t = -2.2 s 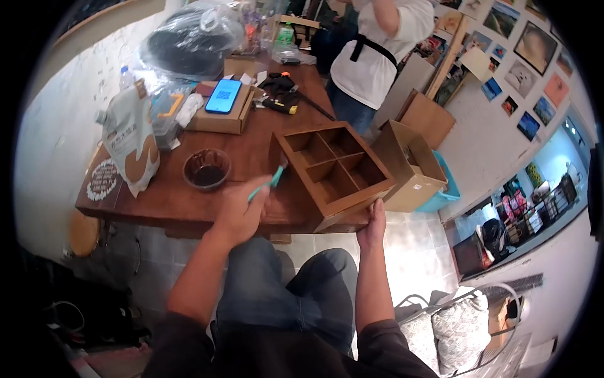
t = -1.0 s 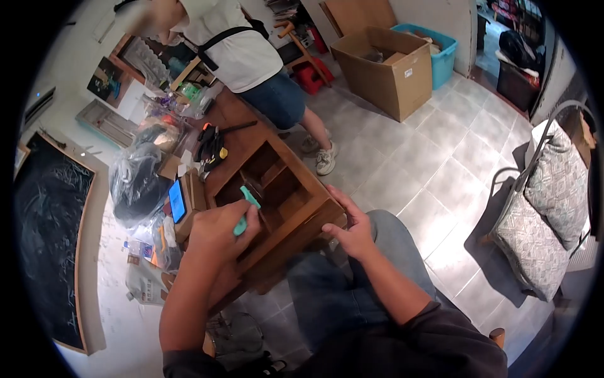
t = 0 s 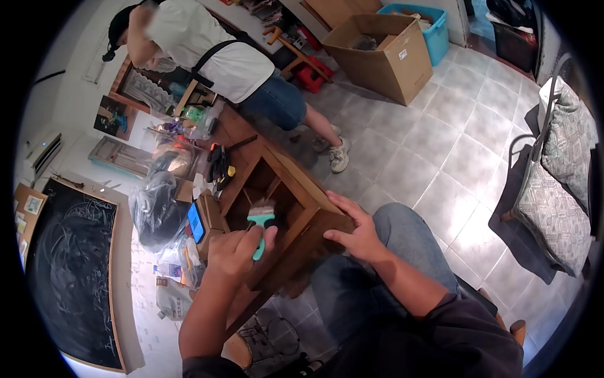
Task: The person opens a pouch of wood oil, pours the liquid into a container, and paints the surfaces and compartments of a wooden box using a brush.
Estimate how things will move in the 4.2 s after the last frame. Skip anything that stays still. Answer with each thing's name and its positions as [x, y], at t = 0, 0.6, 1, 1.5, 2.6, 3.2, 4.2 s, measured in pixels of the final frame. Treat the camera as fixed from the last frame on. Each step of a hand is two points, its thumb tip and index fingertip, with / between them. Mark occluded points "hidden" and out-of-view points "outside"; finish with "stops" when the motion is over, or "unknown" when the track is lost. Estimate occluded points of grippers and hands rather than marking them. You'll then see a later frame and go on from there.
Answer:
teal-handled paintbrush: [261, 222] [257, 218] [250, 207] [230, 193] [231, 207] [186, 218] [206, 259]
left hand: [267, 230]/[262, 227] [258, 223]/[252, 222] [240, 208]/[240, 207] [220, 193]/[221, 190] [228, 215]/[228, 209] [185, 223]/[187, 222] [201, 262]/[206, 258]

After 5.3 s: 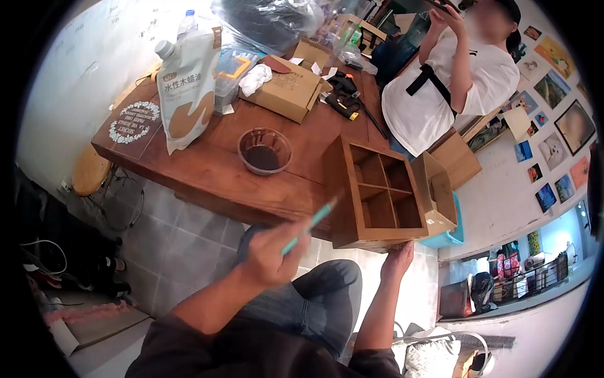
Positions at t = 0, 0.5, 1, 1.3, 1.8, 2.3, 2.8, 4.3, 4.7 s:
teal-handled paintbrush: [315, 219] [325, 234] [331, 209] [321, 188] [353, 226] [360, 244] [365, 275] [316, 208] [311, 207]
wooden four-compartment box with hinged lid: [376, 195] [376, 193] [380, 194] [389, 204] [400, 217] [400, 218] [404, 213] [380, 200] [380, 201]
left hand: [306, 239]/[308, 222] [319, 237]/[321, 221] [325, 207]/[331, 213] [314, 190]/[321, 188] [345, 227]/[352, 225] [342, 256]/[351, 243] [351, 282]/[361, 265] [300, 206]/[309, 202] [292, 208]/[302, 204]
right hand: [412, 242]/[406, 230] [413, 241]/[406, 228] [417, 240]/[408, 230] [427, 254]/[421, 244] [435, 268]/[416, 248] [433, 261]/[420, 244] [438, 258]/[427, 242] [422, 178]/[424, 190] [414, 175]/[418, 184]

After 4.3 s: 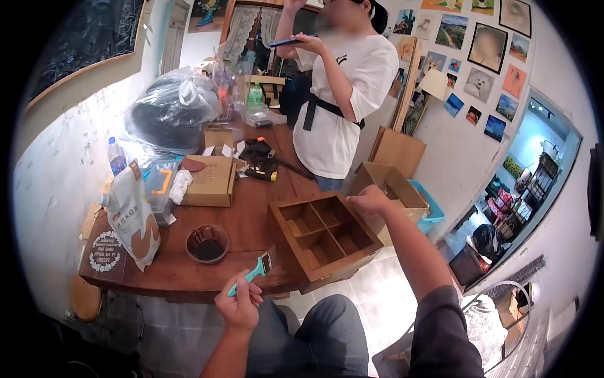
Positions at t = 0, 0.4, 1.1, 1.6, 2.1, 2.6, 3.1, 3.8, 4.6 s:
teal-handled paintbrush: [254, 274] [253, 275] [249, 280] [246, 271] [274, 238] [274, 247] [234, 278] [242, 273] [295, 308]
wooden four-compartment box with hinged lid: [323, 236] [320, 237] [320, 238] [322, 234] [323, 237] [327, 236] [325, 233] [326, 239] [307, 246]
left hand: [240, 278]/[248, 271] [235, 282]/[244, 275] [234, 284]/[243, 278] [229, 278]/[237, 271] [261, 221]/[267, 232] [273, 250]/[275, 243] [214, 277]/[226, 274] [229, 291]/[235, 276] [287, 323]/[290, 309]
right hand: [349, 199]/[358, 207] [340, 201]/[350, 206] [339, 202]/[346, 204] [349, 191]/[356, 198] [372, 180]/[377, 180] [372, 180]/[375, 180] [348, 182]/[349, 193] [369, 242]/[354, 239] [345, 273]/[356, 256]

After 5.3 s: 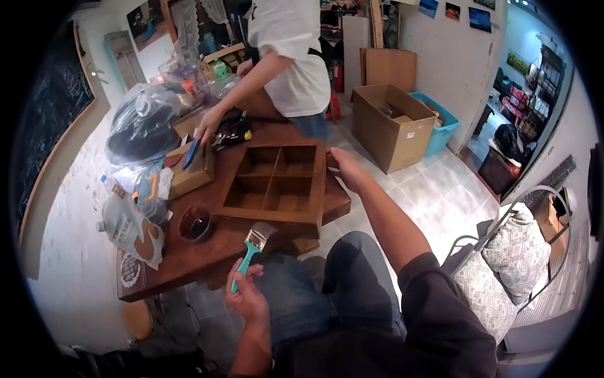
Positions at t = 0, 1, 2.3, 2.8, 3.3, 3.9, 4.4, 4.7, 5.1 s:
teal-handled paintbrush: [250, 252] [258, 249] [187, 230] [187, 230] [187, 230] [187, 230] [187, 227] [179, 220] [182, 219]
wooden four-compartment box with hinged lid: [274, 187] [329, 191] [306, 178] [307, 171] [306, 173] [305, 194] [307, 198] [303, 200] [298, 203]
left hand: [235, 273]/[239, 258] [239, 265]/[247, 251] [191, 164]/[179, 157] [196, 165]/[184, 164] [190, 163]/[179, 152] [172, 255]/[158, 245] [170, 228]/[173, 227] [162, 221]/[166, 221] [159, 211]/[166, 220]
right hand: [333, 148]/[322, 151] [393, 191]/[367, 189] [374, 196]/[344, 192] [370, 194]/[342, 189] [369, 197]/[342, 190] [384, 213]/[357, 205] [385, 216]/[357, 210] [380, 217]/[352, 211] [374, 220]/[346, 214]

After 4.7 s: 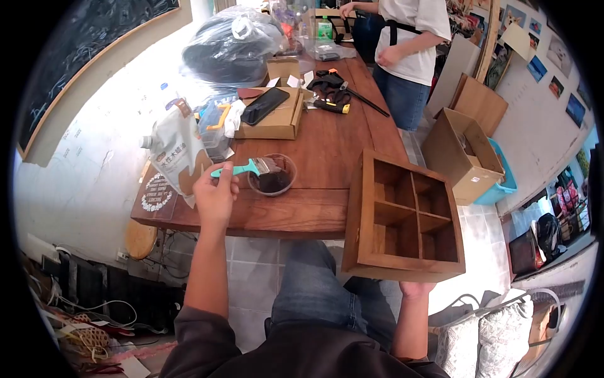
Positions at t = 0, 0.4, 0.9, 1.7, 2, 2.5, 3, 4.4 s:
teal-handled paintbrush: [246, 168] [252, 170] [255, 174] [324, 201] [342, 232] [348, 207] [364, 211] [360, 216]
left hand: [229, 164]/[232, 164] [232, 152]/[235, 165] [229, 158]/[234, 175] [288, 208]/[298, 210] [325, 256]/[318, 245] [337, 231]/[327, 219] [356, 236]/[348, 223] [348, 242]/[340, 230]
right hand: [442, 256]/[421, 238] [436, 256]/[415, 237] [430, 257]/[411, 240] unknown

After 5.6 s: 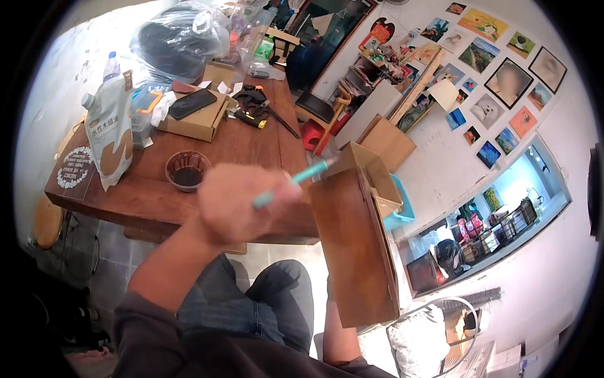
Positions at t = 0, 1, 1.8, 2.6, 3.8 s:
teal-handled paintbrush: [299, 178] [374, 284] [372, 276] [381, 289] [369, 167]
wooden four-compartment box with hinged lid: hidden hidden [396, 234] [404, 240] [380, 234]
left hand: [290, 181]/[278, 172] [359, 309]/[358, 294] [363, 294]/[364, 279] [358, 320]/[362, 306] [363, 161]/[351, 163]

